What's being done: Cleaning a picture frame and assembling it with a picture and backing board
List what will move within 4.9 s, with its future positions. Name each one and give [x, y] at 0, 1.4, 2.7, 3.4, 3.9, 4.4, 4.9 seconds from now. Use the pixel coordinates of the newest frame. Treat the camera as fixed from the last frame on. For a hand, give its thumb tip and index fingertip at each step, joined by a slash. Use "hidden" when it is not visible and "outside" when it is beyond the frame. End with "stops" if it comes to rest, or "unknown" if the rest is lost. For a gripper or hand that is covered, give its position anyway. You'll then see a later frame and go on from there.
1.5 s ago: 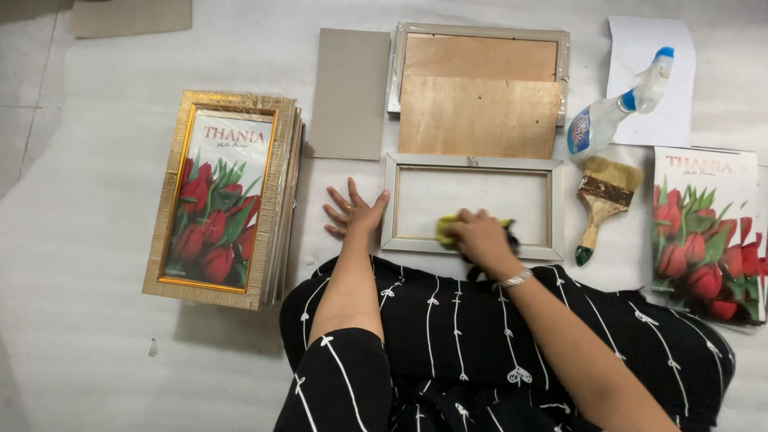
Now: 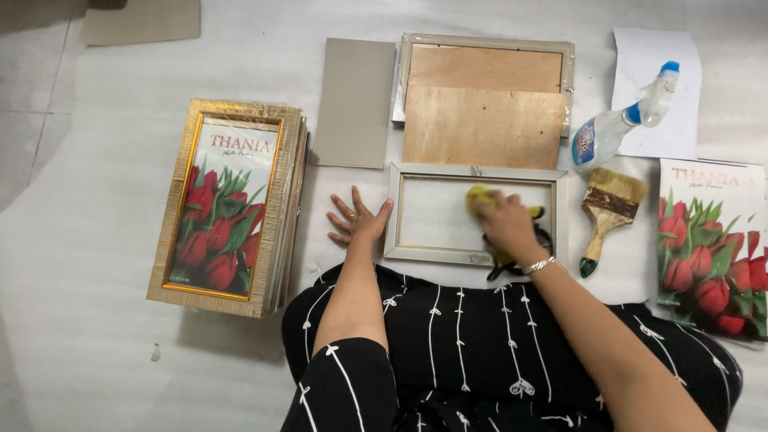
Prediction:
yellow cleaning cloth with black trim: [498, 220] [450, 207] [433, 215] [539, 216] [462, 215] [487, 231] [476, 230]
right hand: [484, 217]/[476, 207] [429, 208]/[418, 199] [412, 210]/[404, 202] [536, 203]/[536, 186] [450, 205]/[457, 185] [479, 222]/[478, 205] [469, 226]/[472, 204]

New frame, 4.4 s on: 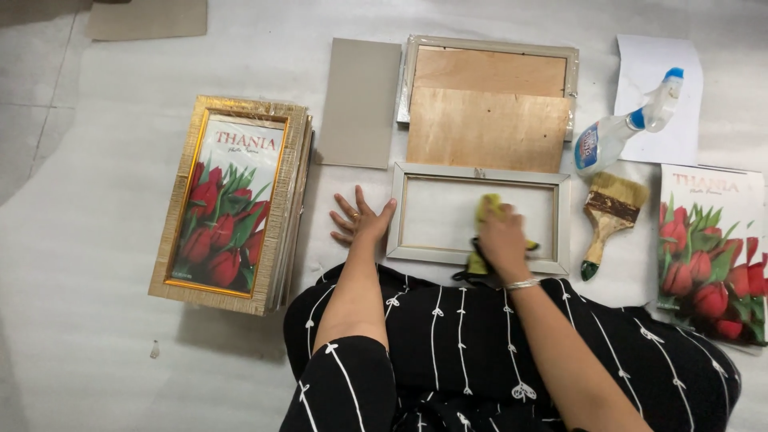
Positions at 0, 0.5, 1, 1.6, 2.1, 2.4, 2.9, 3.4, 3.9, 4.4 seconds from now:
yellow cleaning cloth with black trim: [492, 233] [481, 232] [460, 238] [462, 240] [473, 248] [543, 255] [540, 220] [522, 213] [470, 231] [440, 237]
right hand: [484, 224]/[484, 207] [474, 228]/[478, 206] [453, 238]/[448, 222] [455, 244]/[449, 231] [458, 248]/[452, 241] [538, 253]/[535, 249] [535, 211]/[531, 193] [514, 202]/[508, 189] [457, 231]/[449, 223] [419, 249]/[413, 242]

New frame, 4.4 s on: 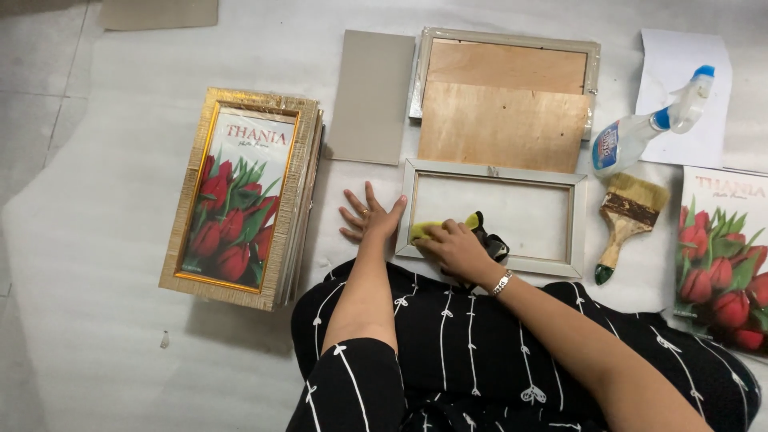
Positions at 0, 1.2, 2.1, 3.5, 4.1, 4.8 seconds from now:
yellow cleaning cloth with black trim: [450, 236] [456, 207] [429, 223] [461, 236] [498, 243] [413, 234]
left hand: [404, 196]/[365, 184] [405, 199]/[367, 185] [393, 202]/[366, 190] [476, 237]/[480, 237] [516, 249]/[524, 245] [424, 236]/[432, 232]
right hand: [428, 249]/[423, 241] [441, 196]/[435, 182] [414, 216]/[422, 198] [577, 254]/[580, 243] stops

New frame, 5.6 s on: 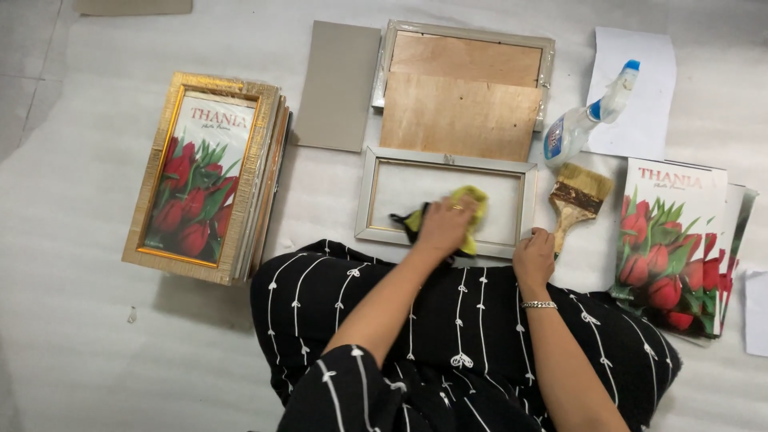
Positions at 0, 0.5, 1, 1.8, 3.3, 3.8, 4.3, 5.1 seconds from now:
yellow cleaning cloth with black trim: [454, 218] [415, 205] [461, 206] [453, 200] [445, 225] [432, 224] [407, 183] [389, 180]
left hand: [465, 220]/[473, 207] [426, 200]/[425, 185] [476, 204]/[483, 193] [469, 191]/[471, 178] [452, 228]/[464, 224] [437, 226]/[457, 220] [419, 186]/[435, 175] [393, 186]/[414, 172]
right hand: [529, 241]/[534, 232] [519, 232]/[536, 214] stops

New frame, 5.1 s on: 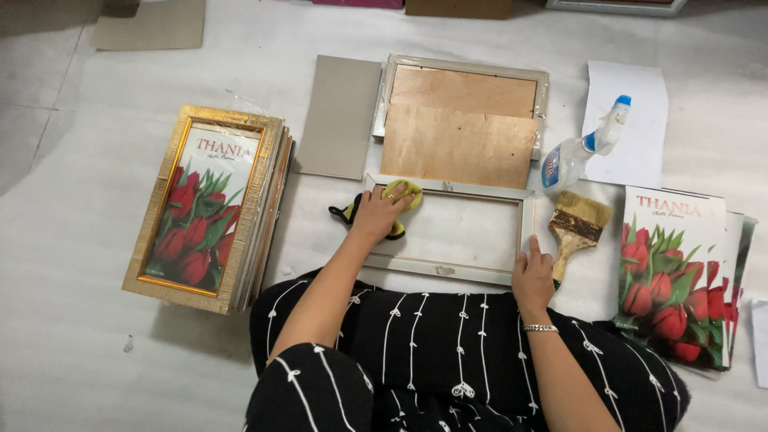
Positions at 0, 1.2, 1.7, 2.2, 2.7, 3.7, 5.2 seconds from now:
yellow cleaning cloth with black trim: [388, 205] [370, 255] [404, 219] [416, 210] [441, 244] [446, 225] [487, 219]
left hand: [391, 211]/[412, 197] [375, 264]/[391, 243] [415, 222]/[428, 207] [425, 211]/[440, 194] [449, 245]/[468, 239] [445, 228]/[465, 212] [505, 217]/[515, 206]

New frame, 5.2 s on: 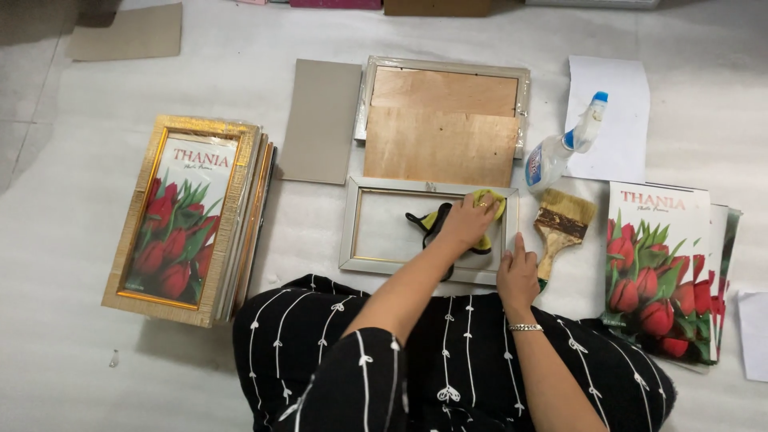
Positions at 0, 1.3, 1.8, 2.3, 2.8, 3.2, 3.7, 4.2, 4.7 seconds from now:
yellow cleaning cloth with black trim: [470, 216] [345, 261] [357, 216] [406, 219] [403, 235] [365, 254] [438, 221] [480, 235] [378, 232]
left hand: [488, 213]/[498, 202] [364, 257]/[367, 256] [368, 199]/[370, 194] [420, 196]/[418, 189] [412, 243]/[422, 216] [366, 261]/[368, 238] [446, 213]/[436, 192] [494, 249]/[507, 223] [385, 232]/[388, 208]

